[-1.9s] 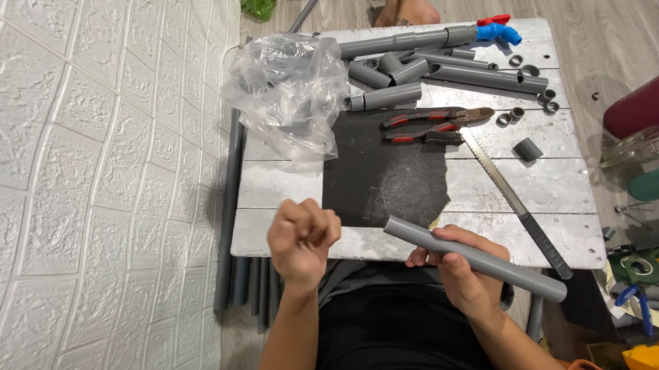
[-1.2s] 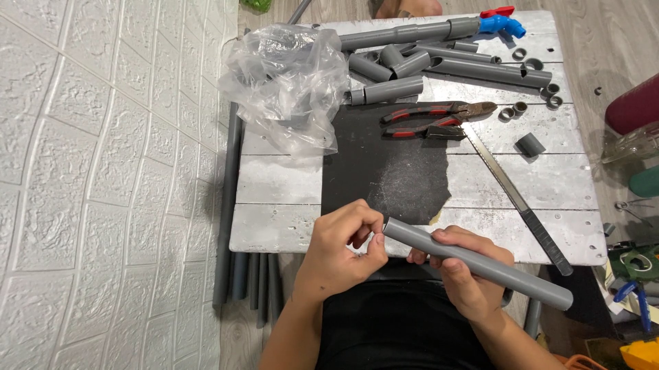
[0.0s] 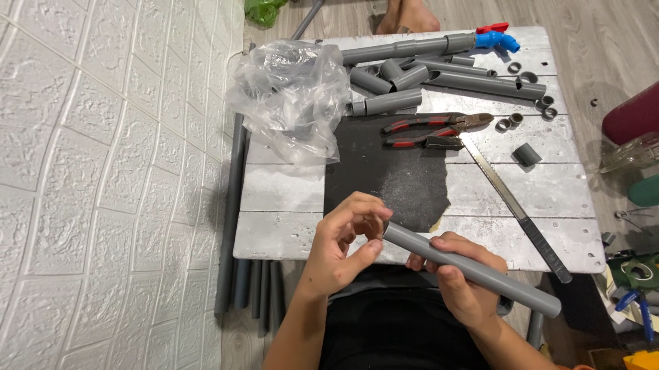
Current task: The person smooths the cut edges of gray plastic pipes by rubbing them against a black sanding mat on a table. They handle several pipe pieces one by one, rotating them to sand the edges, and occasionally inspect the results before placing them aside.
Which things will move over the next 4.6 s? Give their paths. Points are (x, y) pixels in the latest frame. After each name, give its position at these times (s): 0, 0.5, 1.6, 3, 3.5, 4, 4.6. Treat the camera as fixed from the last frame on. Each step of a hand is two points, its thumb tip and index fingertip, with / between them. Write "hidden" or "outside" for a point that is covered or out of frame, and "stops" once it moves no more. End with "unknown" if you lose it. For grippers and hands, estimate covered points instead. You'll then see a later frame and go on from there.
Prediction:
gray plastic pipe: (472, 268) (440, 263) (418, 219) (463, 255) (496, 227) (446, 195) (441, 159)
left hand: (379, 247)/(390, 217) (372, 247)/(376, 226) (364, 229)/(354, 192) (400, 246)/(401, 221) (400, 243)/(398, 220) (381, 221)/(366, 193) (384, 226)/(367, 195)
right hand: (443, 267)/(431, 243) (455, 253)/(415, 238) (439, 237)/(395, 196) (479, 249)/(433, 229) (430, 245)/(433, 226) (407, 207)/(416, 197) (410, 186)/(423, 184)

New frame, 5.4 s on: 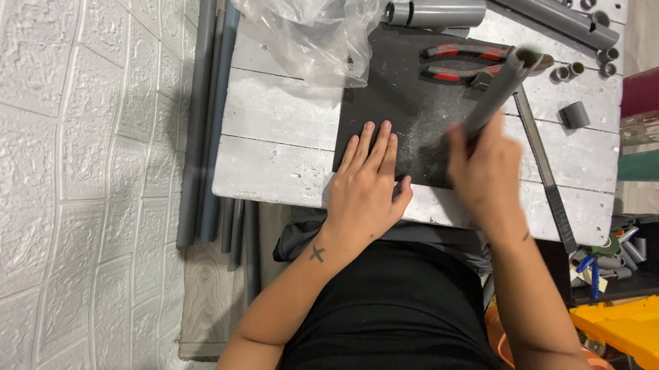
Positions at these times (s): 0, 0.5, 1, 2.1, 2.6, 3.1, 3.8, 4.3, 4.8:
gray plastic pipe: (494, 97) (552, 139) (576, 185) (556, 195) (471, 116) (497, 101) (550, 137) (543, 147) (518, 127)
left hand: (404, 177)/(391, 136) (411, 180)/(412, 138) (447, 195)/(450, 169) (435, 183)/(426, 154) (423, 177)/(396, 135) stops
right hand: (449, 122)/(469, 125) (498, 159)/(494, 146) (483, 192)/(501, 174) (453, 183)/(485, 177) (454, 151)/(470, 142) (460, 134)/(486, 127) (472, 166)/(489, 147) (467, 162)/(496, 135) (458, 137)/(475, 132)

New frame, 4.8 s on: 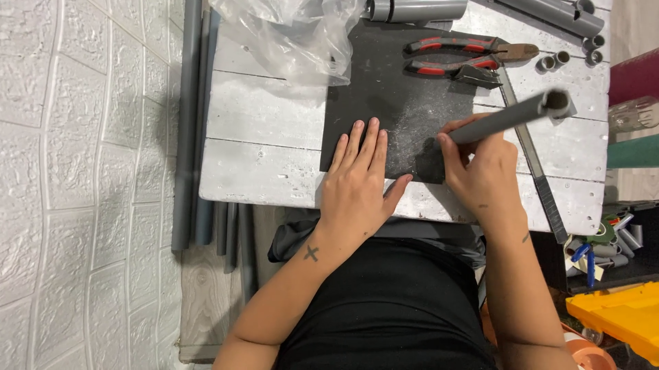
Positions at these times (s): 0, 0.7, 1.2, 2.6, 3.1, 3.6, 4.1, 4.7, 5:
gray plastic pipe: (502, 120) (477, 132) (497, 133) (457, 133) (465, 120) (493, 93) (520, 81) (477, 101) (566, 123)
right hand: (444, 133)/(461, 127) (422, 148)/(439, 142) (435, 146)/(450, 144) (404, 146)/(427, 138) (416, 137)/(432, 135) (441, 120)/(450, 118) (453, 105)/(475, 103) (438, 117)/(448, 118) (490, 133)/(504, 123)

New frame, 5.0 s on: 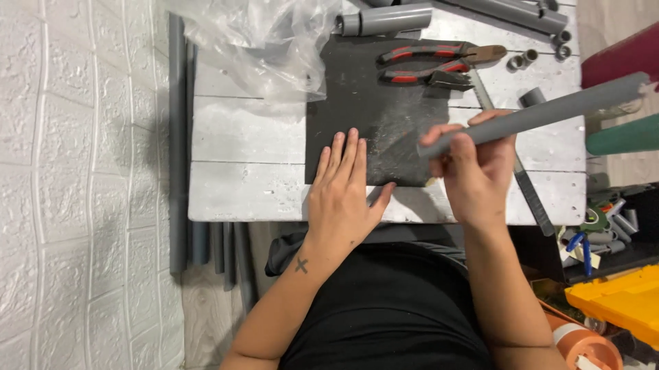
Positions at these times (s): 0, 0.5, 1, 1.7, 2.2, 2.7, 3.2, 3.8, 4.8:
gray plastic pipe: (530, 117) (509, 146) (464, 165) (501, 171) (522, 163) (507, 166) (468, 161) (520, 179) (459, 111)
left hand: (390, 185)/(361, 139) (411, 194)/(405, 154) (428, 215)/(422, 189) (384, 194)/(398, 198) (190, 181)/(212, 189) (402, 200)/(407, 203) (394, 195)/(403, 203) (409, 208)/(408, 209) (383, 184)/(341, 131)
right hand: (461, 133)/(474, 122) (494, 165)/(483, 150) (470, 172)/(438, 166) (447, 197)/(453, 175) (458, 183)/(467, 161) (451, 190)/(455, 173) (441, 176)/(430, 168) (445, 199)/(462, 182) (410, 128)/(426, 125)

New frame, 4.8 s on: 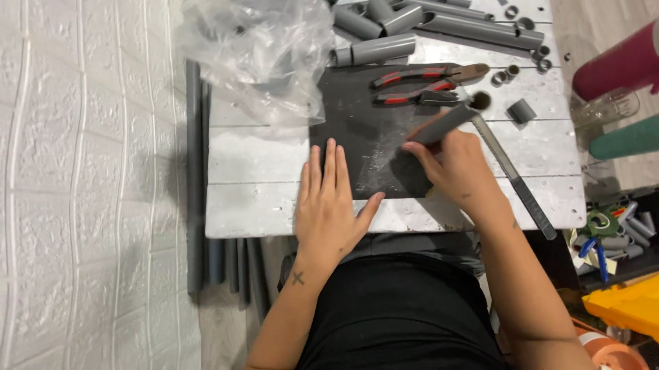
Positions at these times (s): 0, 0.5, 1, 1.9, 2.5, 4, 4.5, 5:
gray plastic pipe: (446, 124) (447, 136) (453, 118) (464, 126) (611, 177) (454, 123) (463, 117) (448, 120)
left hand: (382, 196)/(340, 149) (382, 192)/(345, 147) (380, 192)/(350, 147) (381, 190)/(356, 147) (281, 266)/(293, 277) (399, 184)/(360, 139) stops
right hand: (403, 142)/(418, 139) (402, 158)/(408, 152) (410, 138)/(431, 119) (421, 142)/(424, 133) (573, 166)/(615, 155) (423, 145)/(436, 128) (424, 146)/(444, 124) (411, 144)/(428, 127)

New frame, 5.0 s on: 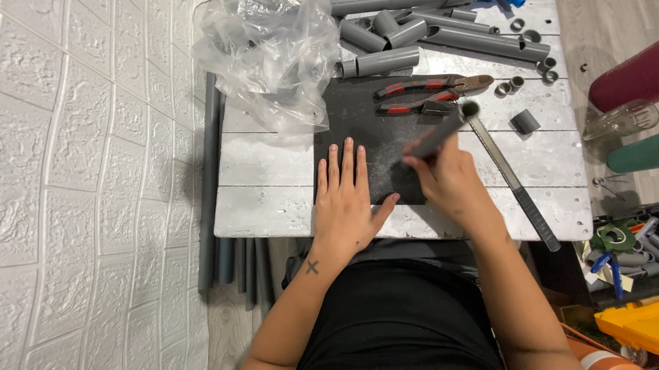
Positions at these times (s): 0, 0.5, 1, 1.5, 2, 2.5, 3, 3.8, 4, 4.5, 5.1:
gray plastic pipe: (443, 133) (441, 121) (457, 133) (440, 150) (423, 130) (445, 121) (440, 147) (428, 142) (448, 127) (455, 143) (576, 179)
right hand: (407, 155)/(424, 139) (408, 147)/(424, 132) (421, 157)/(438, 143) (402, 171)/(422, 158) (394, 155)/(407, 139) (412, 146)/(429, 131) (412, 168)/(420, 155) (394, 167)/(412, 153) (414, 151)/(429, 138) (416, 169)/(433, 153) (522, 186)/(554, 174)

